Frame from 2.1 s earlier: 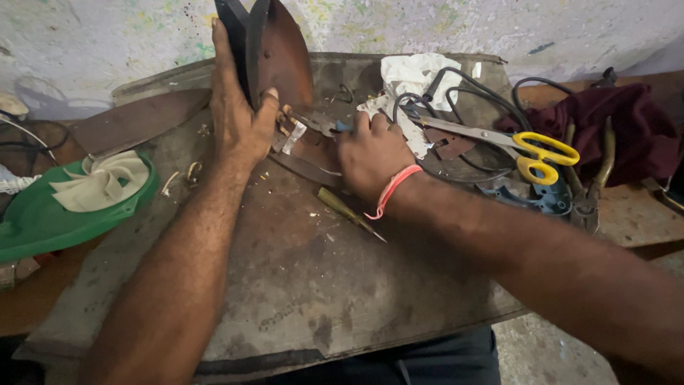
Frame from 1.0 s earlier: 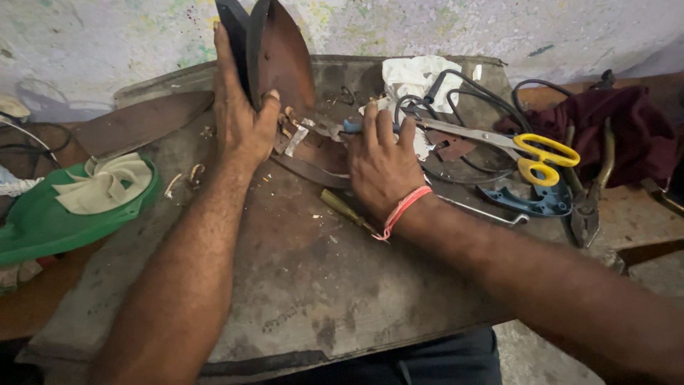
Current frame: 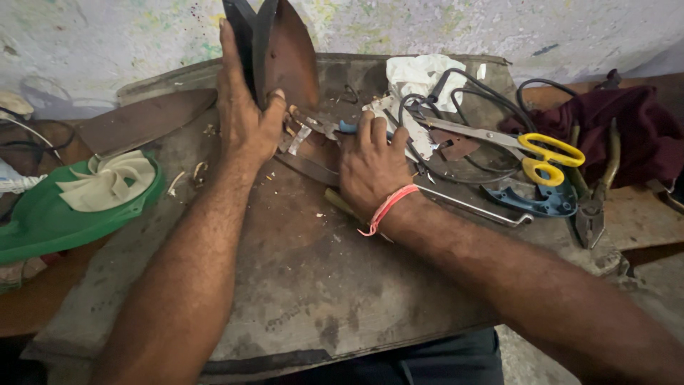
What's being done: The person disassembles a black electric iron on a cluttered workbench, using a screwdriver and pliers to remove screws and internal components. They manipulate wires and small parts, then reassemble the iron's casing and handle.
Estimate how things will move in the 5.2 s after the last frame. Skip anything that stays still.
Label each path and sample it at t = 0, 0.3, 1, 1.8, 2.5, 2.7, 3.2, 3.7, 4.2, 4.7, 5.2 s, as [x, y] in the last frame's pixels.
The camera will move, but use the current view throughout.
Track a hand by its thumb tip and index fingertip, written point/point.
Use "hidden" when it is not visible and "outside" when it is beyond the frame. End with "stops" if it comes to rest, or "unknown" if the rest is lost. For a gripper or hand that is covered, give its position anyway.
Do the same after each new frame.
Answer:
right hand: [347, 160]/[357, 137] [350, 159]/[362, 135] [346, 162]/[356, 141] [355, 158]/[365, 128] [354, 160]/[360, 127] [358, 159]/[364, 125] [359, 157]/[367, 126] [355, 157]/[366, 135] stops

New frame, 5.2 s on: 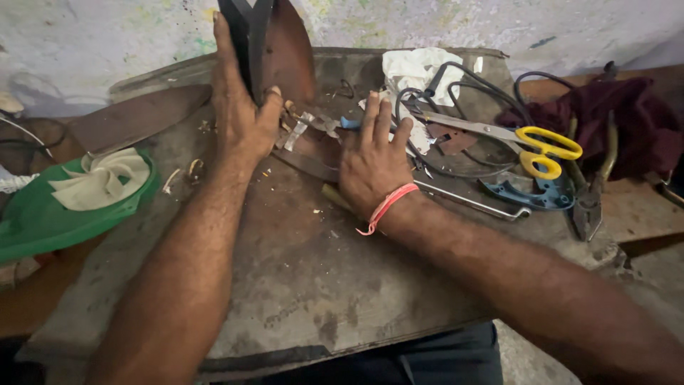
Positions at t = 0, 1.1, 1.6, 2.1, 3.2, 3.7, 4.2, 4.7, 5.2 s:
left hand: [274, 92]/[214, 27] [271, 94]/[213, 32] [272, 94]/[216, 31] [275, 94]/[215, 29] [287, 84]/[217, 30] [293, 94]/[220, 34] stops
right hand: [342, 159]/[359, 130] [344, 156]/[356, 128] [342, 155]/[359, 126] [341, 157]/[355, 132] [364, 167]/[369, 152] [347, 157]/[346, 126] [348, 158]/[345, 127] [348, 156]/[342, 123] [347, 164]/[348, 134]

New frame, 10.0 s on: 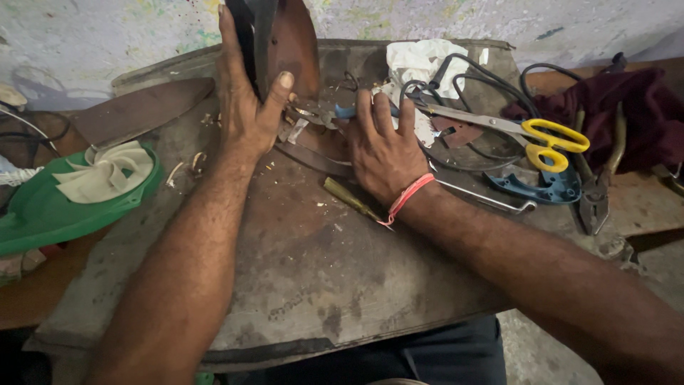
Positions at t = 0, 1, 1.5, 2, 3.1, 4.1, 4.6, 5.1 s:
black iron casing with handle: [276, 44] [277, 45] [276, 44] [276, 45] [276, 46] [310, 68] [320, 79] [345, 107]
blue-handled pliers: [341, 115] [343, 119] [341, 123] [339, 127] [420, 89] [440, 99] stops
yellow wire: hidden hidden hidden hidden hidden [257, 71] [266, 70] [295, 48]
left hand: [289, 81]/[223, 27] [289, 87]/[224, 24] [290, 76]/[221, 25] [290, 76]/[223, 25] [297, 80]/[221, 19] [276, 71]/[263, 20] [284, 68]/[277, 23] [301, 88]/[311, 48]
right hand: [355, 147]/[344, 114] [355, 148]/[356, 119] [353, 152]/[359, 137] [345, 156]/[354, 142] [409, 121]/[424, 117] [351, 94]/[353, 70] [368, 100]/[355, 88] [401, 65]/[383, 95]

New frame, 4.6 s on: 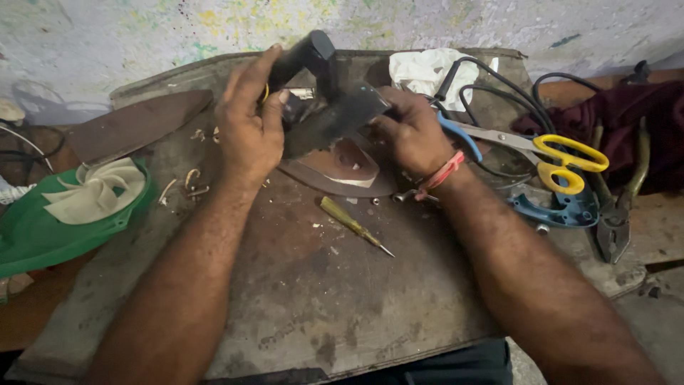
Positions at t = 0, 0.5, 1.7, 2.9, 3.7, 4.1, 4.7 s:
black iron casing with handle: [321, 102] [347, 129] [348, 149] [333, 146] stops
yellow wire: [265, 93] [295, 71] [312, 87] [311, 102] [312, 97] [281, 63] [311, 106]
left hand: [283, 91]/[276, 47] [301, 111]/[311, 72] [313, 123]/[331, 98] [259, 123]/[216, 39] [272, 115]/[272, 112] [190, 71]/[172, 40] [225, 54]/[222, 16]
right hand: [371, 122]/[357, 110] [406, 86]/[387, 115] [383, 137]/[362, 123] [376, 147]/[360, 134] stops

